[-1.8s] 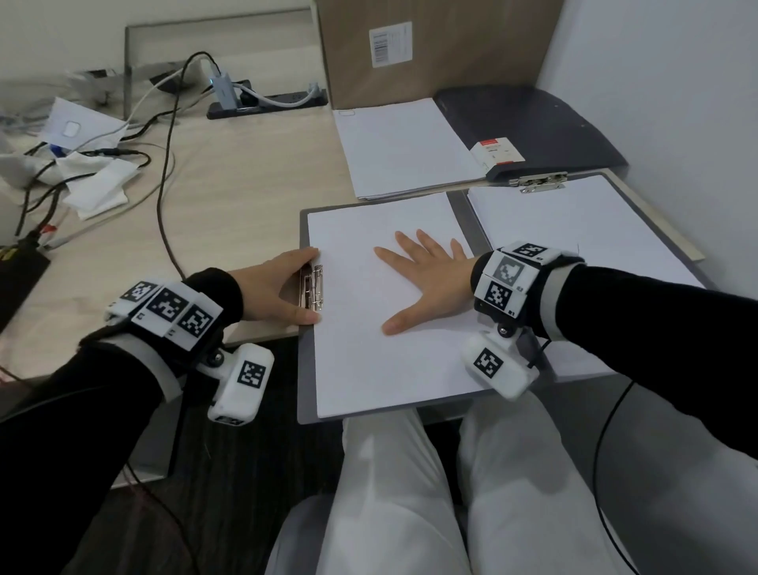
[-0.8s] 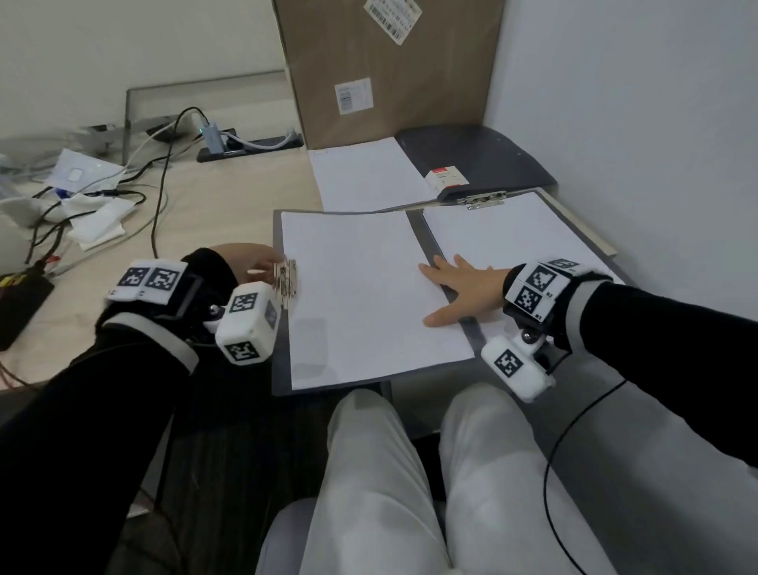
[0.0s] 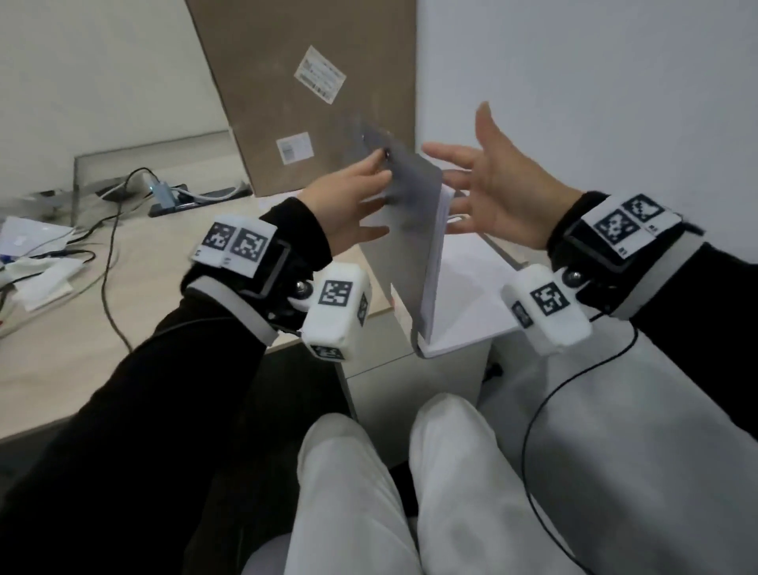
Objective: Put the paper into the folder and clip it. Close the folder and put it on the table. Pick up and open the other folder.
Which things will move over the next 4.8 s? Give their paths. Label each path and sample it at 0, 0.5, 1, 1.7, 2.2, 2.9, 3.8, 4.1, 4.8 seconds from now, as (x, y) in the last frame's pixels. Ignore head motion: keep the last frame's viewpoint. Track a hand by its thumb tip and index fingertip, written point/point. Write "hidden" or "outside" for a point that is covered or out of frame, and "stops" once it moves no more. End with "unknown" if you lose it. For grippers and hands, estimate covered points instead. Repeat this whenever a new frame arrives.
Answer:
blue-grey clip folder with papers: (417, 249) (461, 250) (458, 272) (428, 255) (288, 214) (193, 233) (203, 234) stops
left hand: (390, 174)/(391, 151) (404, 285)/(409, 291) (435, 307)/(437, 312) (383, 284)/(389, 278) (243, 252)/(251, 252) (153, 265)/(153, 277) (153, 265)/(148, 268) (155, 245)/(162, 235) (365, 210)/(364, 211)
right hand: (481, 104)/(416, 155) (541, 241)/(523, 227) (538, 285)/(546, 287) (520, 267)/(521, 273) (365, 215)/(363, 212) (253, 231)/(251, 230) (257, 239)/(261, 240) (255, 220)/(248, 223) (445, 215)/(447, 215)

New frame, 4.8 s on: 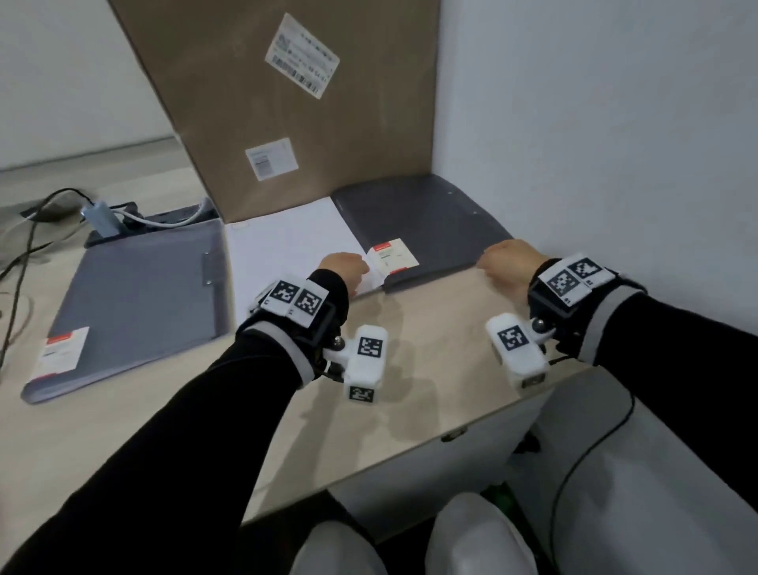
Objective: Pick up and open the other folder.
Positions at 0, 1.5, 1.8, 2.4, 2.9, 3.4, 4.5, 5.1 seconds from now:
dark translucent clip folder: (420, 225) (475, 220) (435, 308) (391, 356) (406, 393) (445, 425) (437, 433) (428, 466)
left hand: (365, 266)/(365, 261) (361, 268)/(366, 267) (181, 272)/(230, 285) (192, 466)/(212, 437) (209, 531)/(194, 551) (215, 480)/(221, 422) (198, 517)/(223, 453) (183, 417)/(191, 413)
right hand: (479, 270)/(481, 264) (541, 199)/(513, 148) (364, 343)/(336, 301) (361, 429)/(366, 363) (363, 472)/(370, 382) (388, 509)/(389, 406) (336, 479)/(342, 375) (299, 532)/(305, 414)

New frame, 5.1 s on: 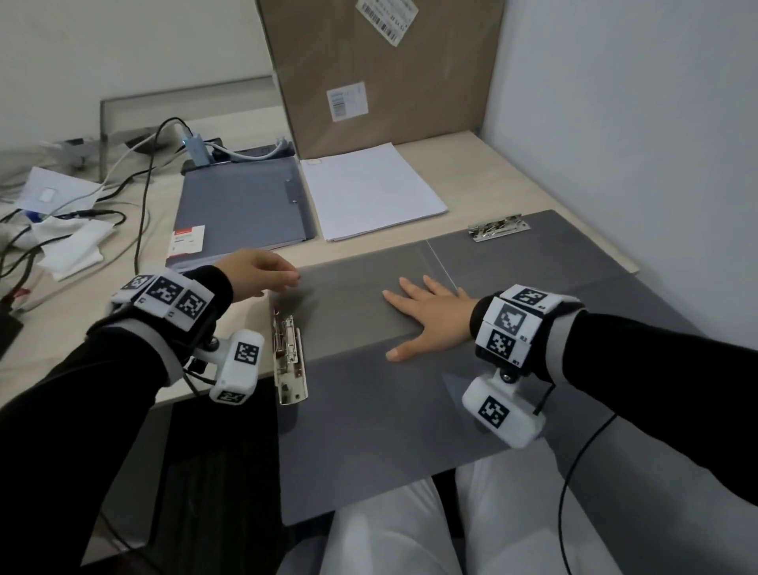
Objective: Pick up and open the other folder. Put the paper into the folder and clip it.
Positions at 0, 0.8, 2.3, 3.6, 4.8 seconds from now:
dark translucent clip folder: (480, 338) (456, 342) (457, 347) (457, 343) (494, 313)
left hand: (299, 277)/(301, 280) (442, 310)/(425, 257) (444, 311)/(428, 256) (444, 310)/(428, 255) (339, 218)/(320, 209)
right hand: (388, 359)/(385, 291) (461, 260)/(462, 224) (516, 198)/(502, 198) (479, 258)/(485, 219) (419, 233)/(423, 202)

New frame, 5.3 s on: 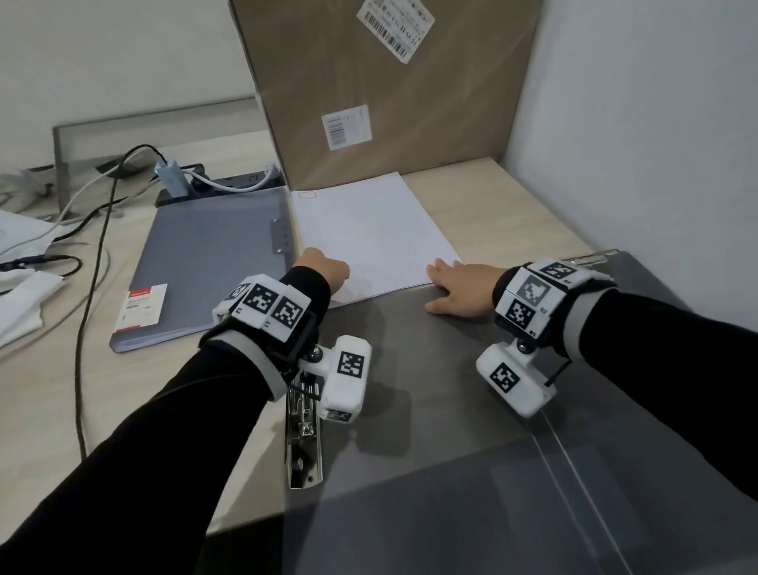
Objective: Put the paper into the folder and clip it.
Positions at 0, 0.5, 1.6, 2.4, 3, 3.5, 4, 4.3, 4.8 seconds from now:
dark translucent clip folder: (527, 421) (527, 421) (527, 421) (556, 408) (553, 425) (555, 421) (558, 424) (554, 424) (541, 416)
white paper stack with corner mark: (371, 236) (369, 231) (423, 206) (419, 386) (412, 409) (413, 413) (419, 421) stops
left hand: (337, 271)/(319, 267) (313, 257)/(312, 260) (354, 307)/(352, 290) (298, 381)/(298, 347) (341, 406)/(311, 341) (342, 402)/(321, 339) (343, 406)/(326, 347) (343, 407)/(326, 348) (345, 400)/(321, 342)
right hand: (424, 303)/(429, 264) (426, 288)/(434, 271) (498, 259)/(486, 244) (476, 391)/(490, 375) (468, 412)/(477, 398) (464, 416)/(476, 404) (482, 429)/(491, 385) (429, 424)/(435, 316) (394, 463)/(391, 347)

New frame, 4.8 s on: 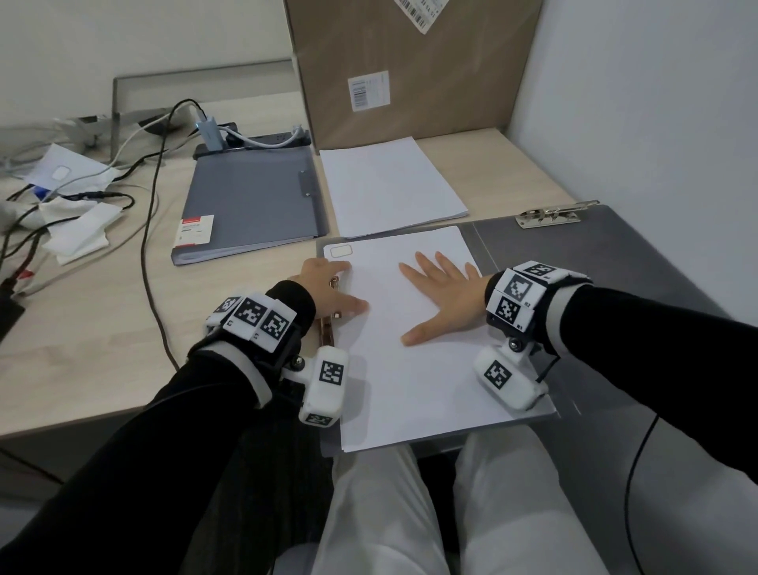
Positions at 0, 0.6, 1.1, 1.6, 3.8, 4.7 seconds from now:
white paper stack with corner mark: (424, 332) (425, 331) (426, 328) (426, 326) (413, 349) (413, 349)
plain white paper stack: (388, 185) (388, 185) (388, 185) (388, 185) (397, 166) (395, 158)
left hand: (366, 300)/(346, 262) (335, 254)/(339, 251) (339, 309)/(334, 284) (345, 346)/(327, 280) (362, 184)/(347, 195) (359, 182)/(343, 186)
right hand: (404, 342)/(403, 265) (402, 342)/(404, 265) (402, 342)/(404, 265) (401, 342)/(403, 266) (419, 225)/(427, 209) (425, 212)/(431, 215)

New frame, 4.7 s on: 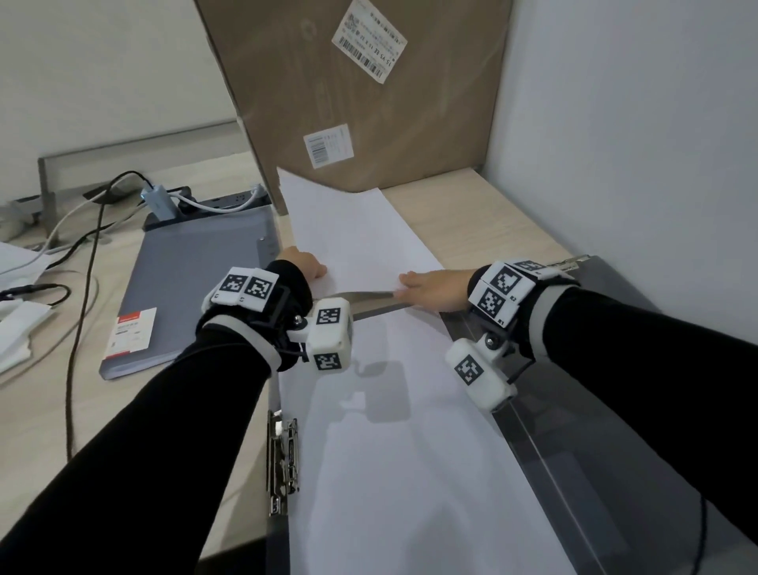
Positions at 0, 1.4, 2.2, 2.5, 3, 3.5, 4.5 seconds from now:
dark translucent clip folder: (527, 421) (527, 421) (543, 464) (502, 486) (503, 518) (503, 518) (413, 457)
plain white paper stack: (355, 241) (395, 267) (509, 328) (467, 358) (457, 371) (542, 431) (542, 448)
left hand: (320, 260)/(304, 261) (350, 334)/(346, 312) (371, 411)/(351, 377) (320, 430)/(301, 385) (372, 363)/(381, 374) (430, 398)/(445, 415) (400, 418)/(386, 385)
right hand: (399, 291)/(407, 287) (439, 348)/(431, 312) (566, 362)/(567, 349) (519, 382)/(521, 370) (519, 390)/(495, 378) (613, 401)/(595, 399) (641, 445)/(606, 427)

